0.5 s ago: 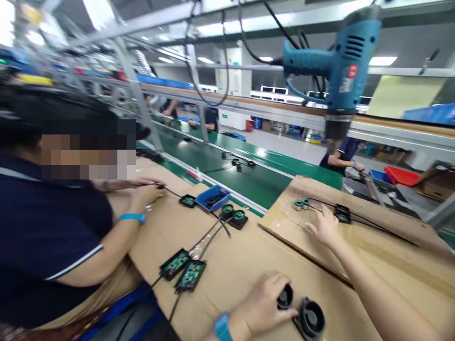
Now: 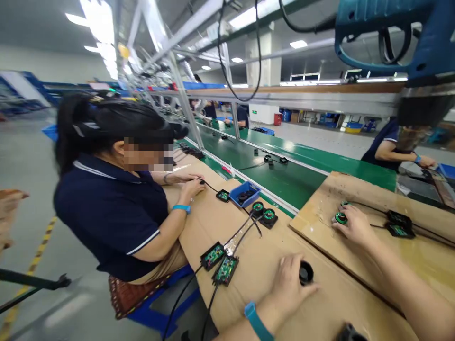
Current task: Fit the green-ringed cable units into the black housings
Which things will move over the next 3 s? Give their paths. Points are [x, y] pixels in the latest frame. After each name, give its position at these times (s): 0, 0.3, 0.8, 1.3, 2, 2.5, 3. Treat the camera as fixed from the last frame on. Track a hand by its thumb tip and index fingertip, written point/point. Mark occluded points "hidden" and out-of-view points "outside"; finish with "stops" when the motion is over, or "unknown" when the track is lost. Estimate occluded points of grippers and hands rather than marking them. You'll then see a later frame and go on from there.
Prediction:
black round housing: [350, 334] [350, 334] [349, 333] [326, 307] [337, 318] outside outside
green-ringed cable unit: [341, 218] [413, 324] outside outside outside outside outside
left hand: [316, 290]/[304, 257] [313, 281]/[301, 254] outside/[359, 326] [354, 337]/[333, 303] outside/[344, 307] outside outside
right hand: [333, 221]/[337, 214] [395, 322]/[398, 306] outside outside outside outside outside

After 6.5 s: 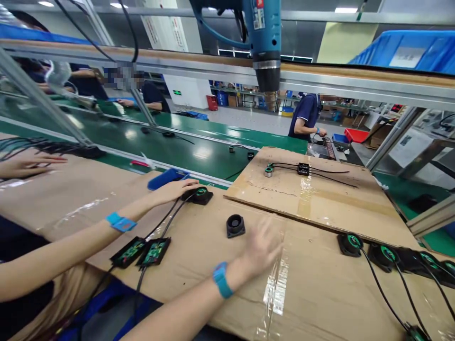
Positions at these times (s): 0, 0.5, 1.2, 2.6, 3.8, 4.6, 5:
black round housing: [235, 225] [243, 221] [241, 217] [261, 250] [260, 248] [260, 249] [263, 242]
green-ringed cable unit: [269, 171] [269, 171] [268, 170] [265, 245] [263, 242] [264, 243] [268, 239]
left hand: [281, 248]/[282, 229] [250, 228]/[243, 211] [248, 224]/[243, 211] [266, 253]/[268, 236] [275, 264]/[270, 237] [244, 237]/[245, 226] [242, 236]/[245, 226]

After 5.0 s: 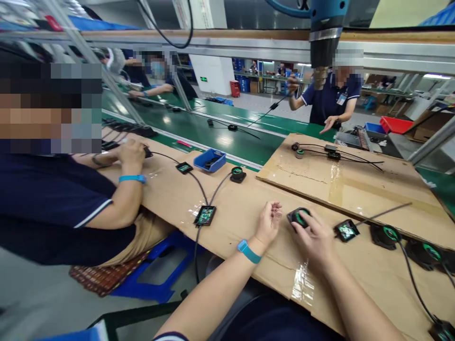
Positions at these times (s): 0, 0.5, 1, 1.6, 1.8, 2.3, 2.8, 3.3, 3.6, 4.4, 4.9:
black round housing: [299, 219] [297, 223] [307, 224] [309, 222] [309, 223] [308, 221] [304, 217] [304, 221] [300, 223] [308, 222] [281, 207]
green-ringed cable unit: [301, 217] [300, 221] [307, 220] [310, 218] [310, 220] [309, 219] [306, 214] [305, 218] [301, 220] [311, 219] [283, 205]
left hand: [280, 210]/[280, 203] [285, 220]/[284, 208] [305, 236]/[302, 219] [301, 228]/[301, 222] [300, 230]/[301, 224] [300, 230]/[302, 226] [300, 228]/[303, 227] [301, 229]/[301, 217] [303, 230]/[301, 214] [294, 225]/[296, 213] [268, 208]/[267, 199]
right hand: [296, 223]/[298, 212] [295, 225]/[296, 217] [312, 232]/[313, 241] [304, 239]/[307, 247] [305, 241]/[308, 245] [306, 233]/[306, 226] [297, 238]/[300, 220] [293, 236]/[297, 213] [294, 236]/[298, 214] [296, 236]/[299, 212] [322, 240]/[328, 217]

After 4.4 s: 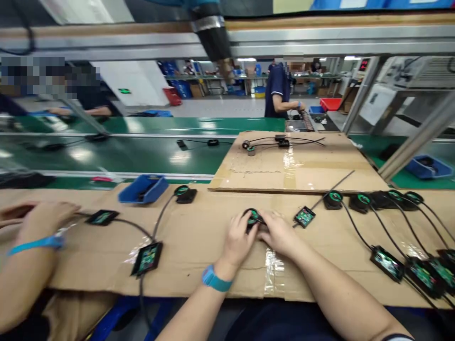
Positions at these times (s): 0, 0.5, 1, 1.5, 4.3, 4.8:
black round housing: [252, 221] [220, 217] [202, 199] [196, 196] [190, 188] [190, 188]
green-ringed cable unit: [253, 218] [221, 214] [200, 195] [195, 193] [187, 185] [187, 185]
left hand: [256, 225]/[254, 212] [227, 219]/[224, 210] [209, 209]/[202, 195] [184, 211]/[203, 196] unknown
right hand: [260, 235]/[258, 211] [286, 228]/[287, 204] [261, 253]/[258, 239] [265, 236]/[263, 233] [207, 314]/[201, 246] [227, 250]/[226, 228]

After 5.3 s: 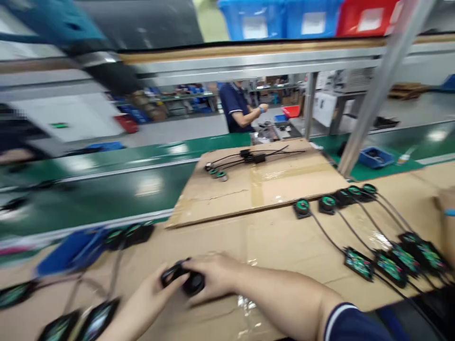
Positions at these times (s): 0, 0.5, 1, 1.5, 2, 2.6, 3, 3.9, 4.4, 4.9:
black round housing: [173, 276] [184, 270] [154, 279] [184, 277] [184, 277] [186, 292] [220, 260] [216, 261] [217, 257] [223, 264]
black round housing: [193, 282] [172, 281] [158, 283] [187, 260] stops
green-ringed cable unit: [222, 176] [222, 176] [222, 176] [222, 176] [222, 177] [246, 245] [246, 248] [240, 259] [238, 251] [222, 265]
left hand: [186, 274]/[181, 273] [172, 285]/[164, 286] [149, 279]/[126, 292] [55, 244]/[41, 248] [158, 263]/[157, 243] [194, 302]/[190, 275] [223, 272]/[220, 247] [227, 258]/[212, 246] [227, 258]/[212, 248] [228, 267]/[220, 250]
right hand: [185, 312]/[177, 269] [181, 291]/[181, 264] [178, 297]/[187, 277] [215, 176]/[224, 168] [214, 179]/[227, 174] [243, 253]/[249, 247] [244, 254]/[244, 245] [243, 262]/[248, 259] [236, 259]/[238, 246] [225, 273]/[221, 253]

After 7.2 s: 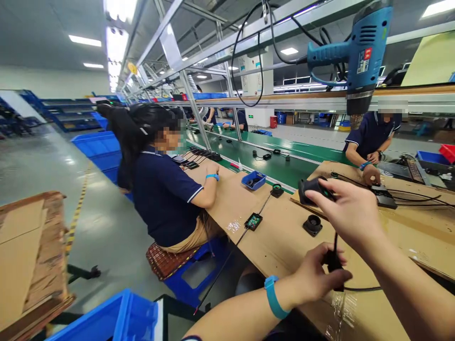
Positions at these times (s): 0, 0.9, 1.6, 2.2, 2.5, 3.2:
black round housing: [311, 191] [285, 200] stops
black round housing: [313, 225] [313, 225] [314, 224] [321, 248] [322, 247] [326, 256]
green-ringed cable unit: [314, 187] [286, 197] stops
green-ringed cable unit: hidden [334, 177] [347, 237] [344, 265] [344, 265] [336, 256]
left hand: [357, 283]/[345, 252] [258, 221]/[255, 216] [317, 231]/[315, 217] [325, 256]/[320, 233] [328, 258]/[321, 236] [328, 262]/[329, 248]
right hand: [309, 191]/[316, 184] [322, 185]/[328, 183] [341, 237]/[341, 228] [343, 269]/[343, 255] [342, 269]/[340, 257] [332, 262]/[336, 249]

